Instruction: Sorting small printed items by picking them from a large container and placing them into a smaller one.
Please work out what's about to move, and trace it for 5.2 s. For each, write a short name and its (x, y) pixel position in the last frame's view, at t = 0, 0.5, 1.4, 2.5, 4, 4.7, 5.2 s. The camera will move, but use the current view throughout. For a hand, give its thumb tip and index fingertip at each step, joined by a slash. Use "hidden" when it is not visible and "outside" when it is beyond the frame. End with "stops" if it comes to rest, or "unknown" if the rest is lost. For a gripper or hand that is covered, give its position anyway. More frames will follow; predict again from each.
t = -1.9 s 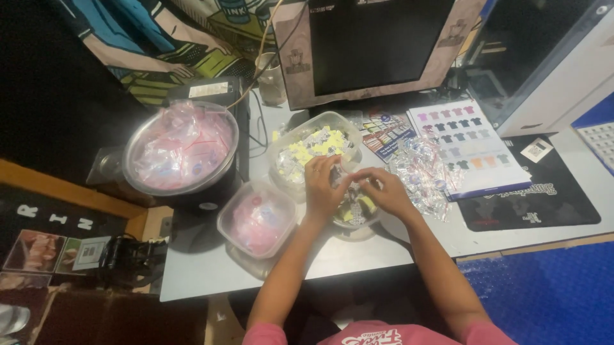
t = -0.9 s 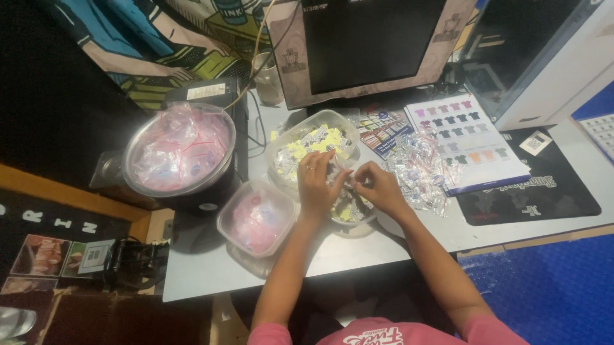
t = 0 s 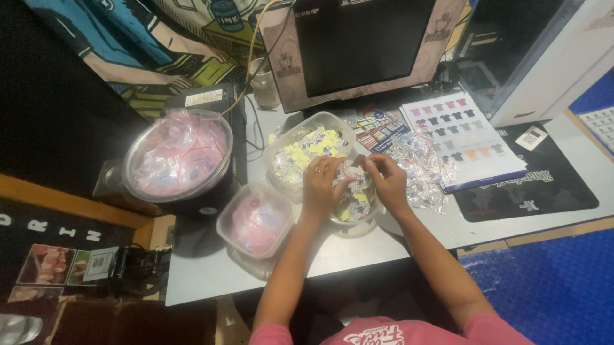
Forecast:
left hand: (356, 179)/(343, 158) (359, 183)/(345, 159) (358, 185)/(347, 162) (363, 191)/(358, 170) (353, 180)/(347, 159) (347, 176)/(339, 156) (345, 174)/(337, 154)
right hand: (365, 162)/(366, 159) (359, 168)/(363, 165) (353, 175)/(355, 170) (354, 186)/(361, 163) (351, 187)/(356, 172) (350, 180)/(354, 174) (347, 187)/(350, 179)

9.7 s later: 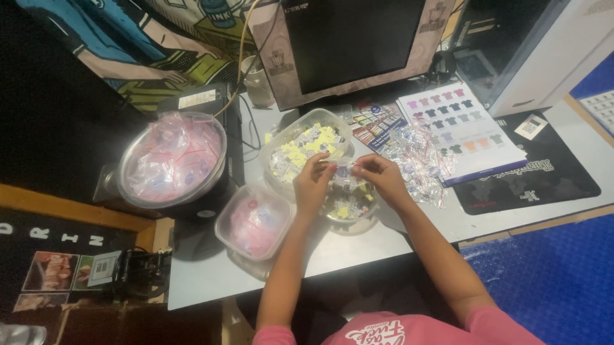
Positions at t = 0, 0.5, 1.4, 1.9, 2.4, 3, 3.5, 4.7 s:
small clear zip bag: (342, 173) (344, 172) (341, 170) (324, 168) (332, 169) (347, 167) (348, 169) (347, 176)
left hand: (336, 166)/(329, 156) (333, 164)/(333, 161) (349, 176)/(337, 156) (327, 162)/(316, 151) (336, 166)/(322, 152) (352, 176)/(339, 159) (354, 177)/(341, 159) (354, 182)/(350, 162)
right hand: (349, 171)/(352, 165) (351, 168)/(353, 163) (360, 164)/(355, 161) (347, 194)/(346, 183) (350, 171)/(348, 169) (360, 159)/(363, 148) (364, 157)/(363, 156) (349, 171)/(350, 160)

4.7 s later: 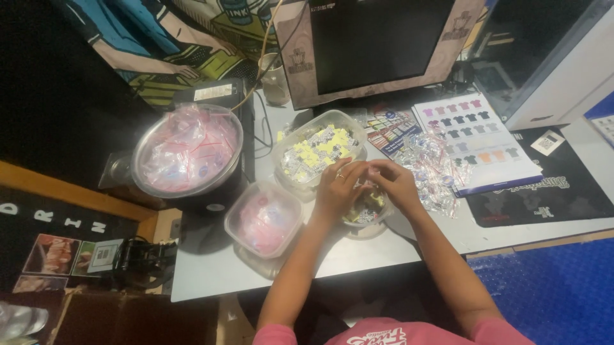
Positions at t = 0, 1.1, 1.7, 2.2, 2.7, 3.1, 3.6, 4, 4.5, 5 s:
left hand: (369, 185)/(367, 165) (347, 170)/(337, 149) (356, 174)/(343, 151) (355, 172)/(344, 153) (360, 175)/(349, 156) (351, 170)/(351, 166) (351, 169)/(352, 168) (357, 172)/(354, 168) (346, 164)/(348, 166) (357, 170)/(358, 171)
right hand: (365, 175)/(367, 164) (363, 179)/(363, 169) (362, 178)/(365, 170) (363, 176)/(364, 171) (364, 176)/(369, 176) (362, 179)/(361, 169) (360, 179)/(360, 175) (364, 175)/(364, 173) (364, 177)/(364, 175) (364, 179)/(365, 179)

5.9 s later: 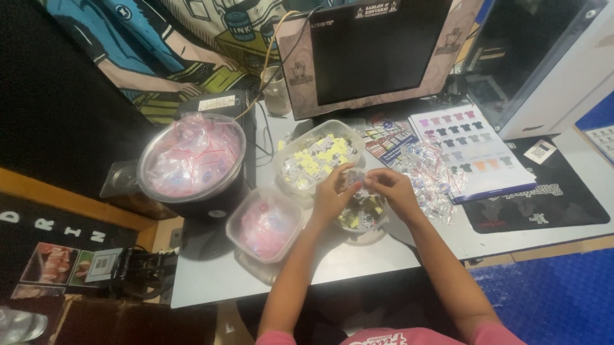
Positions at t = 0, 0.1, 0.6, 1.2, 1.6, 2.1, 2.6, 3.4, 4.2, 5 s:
left hand: (363, 183)/(354, 165) (365, 186)/(353, 163) (364, 187)/(353, 167) (351, 177)/(354, 168) (351, 176)/(353, 168) (361, 185)/(353, 167) (365, 189)/(354, 165) (361, 181)/(356, 175) (358, 178)/(353, 177) (348, 173)/(345, 170)
right hand: (361, 183)/(363, 177) (361, 182)/(363, 179) (362, 184)/(363, 181) (368, 176)/(369, 174) (367, 180)/(369, 176) (363, 183)/(365, 177) (366, 181)/(367, 179) (363, 185)/(364, 179) (371, 172)/(373, 166) (377, 174)/(377, 163)

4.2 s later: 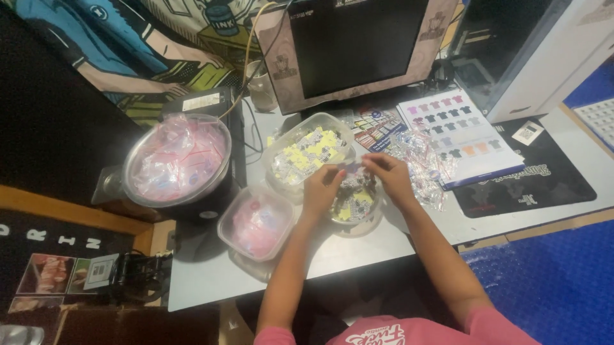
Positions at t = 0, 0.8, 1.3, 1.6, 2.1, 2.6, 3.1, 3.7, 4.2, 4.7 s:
small clear zip bag: hidden hidden hidden hidden hidden hidden (276, 217) (284, 209) (351, 184) (351, 182)
left hand: (346, 171)/(342, 170) (337, 167)/(334, 163) (327, 168)/(318, 175) (326, 154)/(309, 159) (322, 158)/(319, 165) (302, 202)/(274, 197) (288, 213)/(287, 207) (294, 201)/(289, 195) (348, 169)/(344, 161) (340, 171)/(337, 162)
right hand: (360, 165)/(361, 158) (366, 166)/(365, 155) (342, 194)/(341, 192) (345, 192)/(343, 191) (347, 193)/(344, 192) (348, 194)/(345, 191) (349, 194)/(346, 192) (345, 194)/(343, 190) (365, 179)/(352, 180) (356, 175)/(359, 171)

